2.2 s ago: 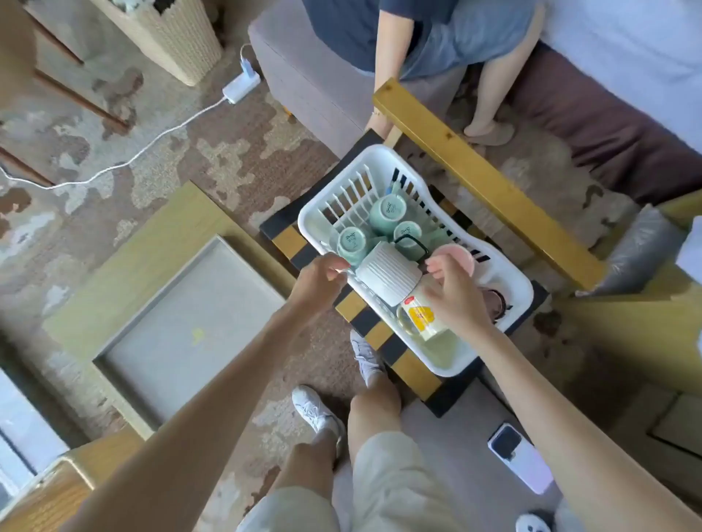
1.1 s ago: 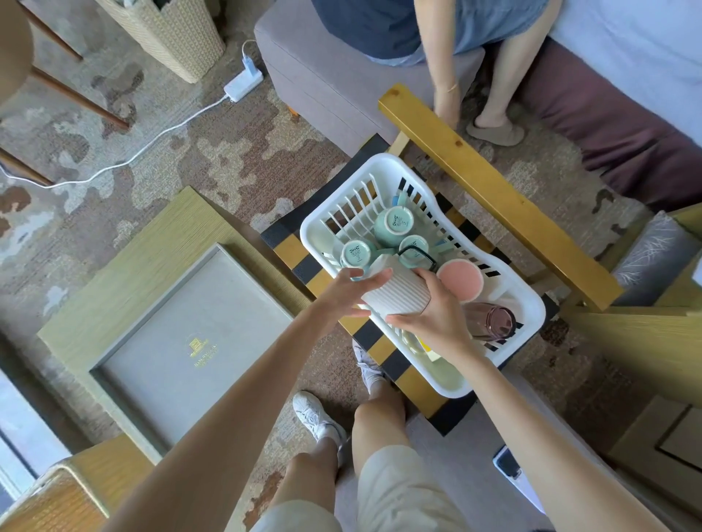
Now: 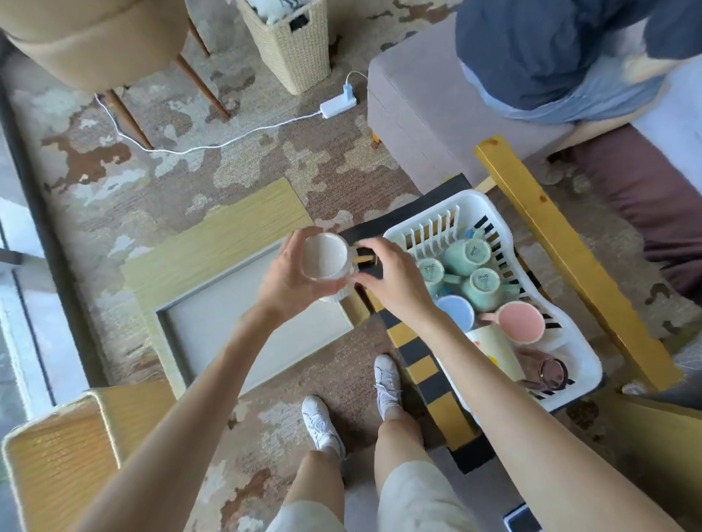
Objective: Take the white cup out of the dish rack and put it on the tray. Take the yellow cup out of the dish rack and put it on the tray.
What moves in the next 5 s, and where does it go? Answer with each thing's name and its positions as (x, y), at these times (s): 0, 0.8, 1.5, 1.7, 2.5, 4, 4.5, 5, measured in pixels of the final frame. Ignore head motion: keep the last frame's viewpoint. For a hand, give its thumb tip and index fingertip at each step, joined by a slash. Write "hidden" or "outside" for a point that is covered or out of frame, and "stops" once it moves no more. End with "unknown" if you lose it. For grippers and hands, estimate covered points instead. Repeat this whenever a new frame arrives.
white ribbed mug with black handle: (327, 261) (267, 290) (271, 292) (273, 286) (273, 261) (269, 257) stops
pale yellow printed mug: (496, 352) (496, 352) (496, 352) (496, 352) hidden (495, 358) (452, 358) (304, 351)
left hand: (348, 283)/(323, 232) (279, 306)/(257, 272) (271, 304)/(250, 280) (273, 296)/(253, 275) (275, 271)/(253, 248) (458, 377)/(457, 345) (449, 405)/(447, 361) (283, 364)/(291, 341)
right hand: (351, 276)/(360, 244) (286, 285)/(284, 282) (280, 291)/(283, 271) (274, 290)/(278, 268) (281, 258)/(279, 239) (485, 378)/(522, 361) (457, 376)/(482, 337) (297, 366)/(306, 330)

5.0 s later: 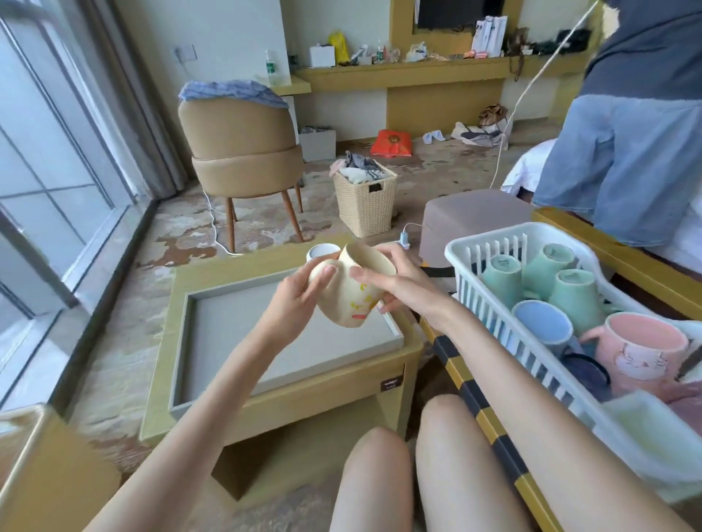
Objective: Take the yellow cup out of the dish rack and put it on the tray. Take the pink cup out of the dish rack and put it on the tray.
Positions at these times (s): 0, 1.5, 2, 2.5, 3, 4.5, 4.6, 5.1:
pale yellow printed mug: (354, 285) (280, 304) (277, 304) (277, 287) (280, 283) (271, 275) stops
pink mug: (641, 353) hidden hidden hidden hidden (632, 348) (642, 347) (677, 313)
left hand: (333, 266)/(345, 262) (296, 298)/(273, 271) (290, 290)/(273, 268) (290, 277)/(277, 255) (293, 274)/(280, 251) (571, 347)/(562, 336) (570, 349)/(562, 336) (584, 329)/(572, 307)
right hand: (351, 264)/(364, 255) (303, 282)/(301, 277) (316, 284)/(307, 261) (325, 283)/(320, 250) (330, 284)/(319, 248) (605, 355)/(653, 325) (615, 354)/(662, 322) (658, 319)/outside

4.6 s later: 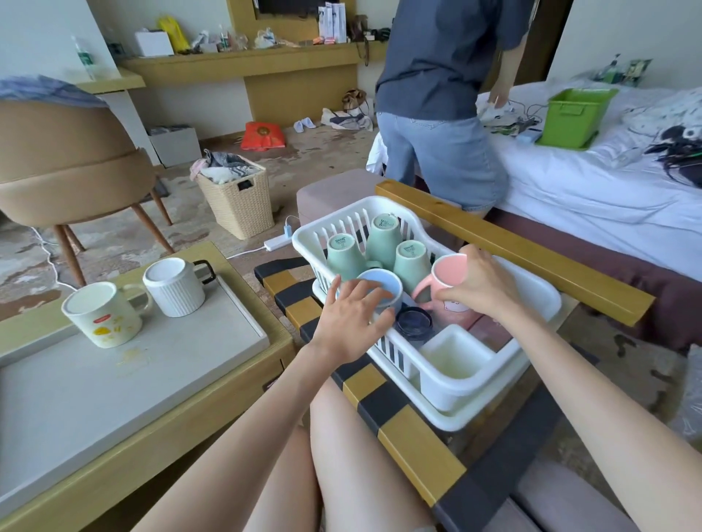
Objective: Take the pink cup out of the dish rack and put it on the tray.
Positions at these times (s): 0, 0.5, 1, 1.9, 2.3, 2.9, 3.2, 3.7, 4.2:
pink mug: (453, 287) (461, 254) (374, 231) (138, 327) (107, 340) (36, 376) (18, 395) (6, 390) outside
left hand: (391, 307)/(392, 296) (399, 286)/(392, 269) (330, 216)/(335, 225) (129, 286)/(160, 295) (94, 357)/(120, 313) (92, 394)/(47, 361) (59, 419)/(34, 370) (55, 385)/(6, 360) (25, 365)/outside
right hand: (433, 299)/(461, 263) (446, 263)/(476, 217) (360, 219)/(394, 184) (156, 313)/(147, 261) (113, 334)/(138, 283) (17, 395)/(65, 341) (58, 389)/(50, 354) (81, 337)/(75, 319) (103, 340)/(69, 304)

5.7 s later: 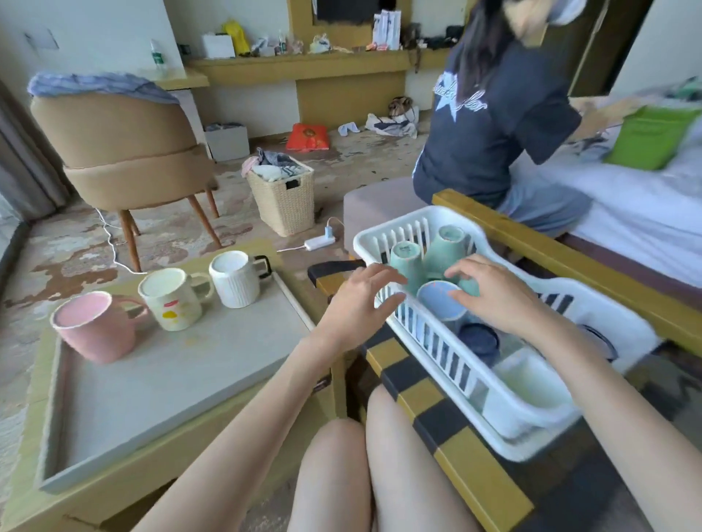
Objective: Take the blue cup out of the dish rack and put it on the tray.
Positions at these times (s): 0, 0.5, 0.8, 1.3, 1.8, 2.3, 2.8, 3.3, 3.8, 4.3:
light blue cartoon mug: (441, 304) (435, 304) (433, 304) (452, 288) (433, 249) (290, 282) (244, 314) (241, 316) (245, 300) (243, 295)
left hand: (403, 293)/(405, 280) (423, 311)/(419, 297) (423, 310)/(418, 297) (418, 299)/(414, 281) (440, 297)/(415, 223) (307, 315)/(275, 259) (266, 335)/(226, 305) (227, 337)/(219, 302) (242, 300)/(224, 276) (244, 294)/(222, 274)
right hand: (451, 293)/(447, 278) (447, 332)/(435, 279) (442, 323)/(433, 281) (451, 317)/(456, 255) (424, 281)/(463, 206) (280, 305)/(301, 257) (236, 333)/(247, 290) (243, 322)/(246, 270) (246, 313)/(256, 266) (249, 307)/(259, 258)

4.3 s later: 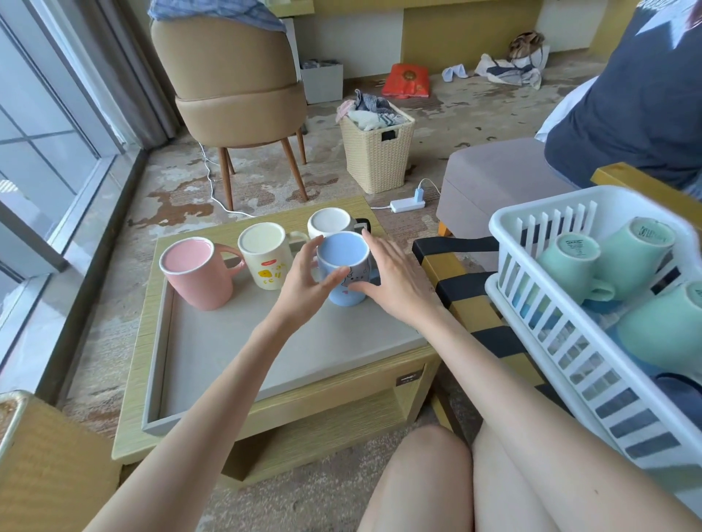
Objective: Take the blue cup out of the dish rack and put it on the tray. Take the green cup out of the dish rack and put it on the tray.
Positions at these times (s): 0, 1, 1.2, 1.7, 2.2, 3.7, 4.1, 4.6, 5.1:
mint green mug: (666, 327) (678, 327) (676, 326) outside (649, 274) (315, 308) (282, 305) (282, 312) (287, 293)
left hand: (347, 269)/(324, 239) (609, 322)/(584, 300) (608, 324)/(579, 301) (604, 322)/(582, 298) (675, 342)/(640, 209) (324, 347)/(299, 271) (304, 324)/(277, 277) (306, 329)/(279, 287) (302, 292)/(275, 264)
right hand: (350, 283)/(367, 228) (673, 305)/outside (655, 316)/(700, 287) outside outside/(693, 271) (307, 274)/(326, 294) (308, 288)/(318, 259) (330, 275)/(339, 233) (332, 277)/(347, 238)

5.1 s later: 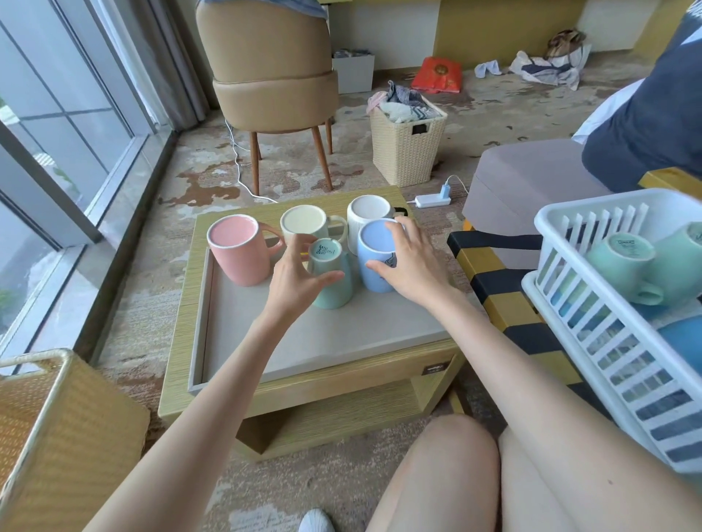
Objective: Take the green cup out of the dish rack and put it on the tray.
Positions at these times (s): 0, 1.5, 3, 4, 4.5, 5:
mint green mug: (621, 265) (619, 260) (497, 249) (274, 287) (276, 280) (272, 279)
left hand: (342, 274)/(317, 245) (555, 266)/(553, 247) (522, 304)/(495, 228) (293, 310)/(254, 279) (296, 297)/(260, 277) (291, 289)/(257, 273)
right hand: (371, 262)/(389, 225) (622, 232)/(619, 216) (523, 246)/(546, 214) (312, 261)/(319, 240) (327, 272)/(320, 237) (331, 274)/(322, 237)

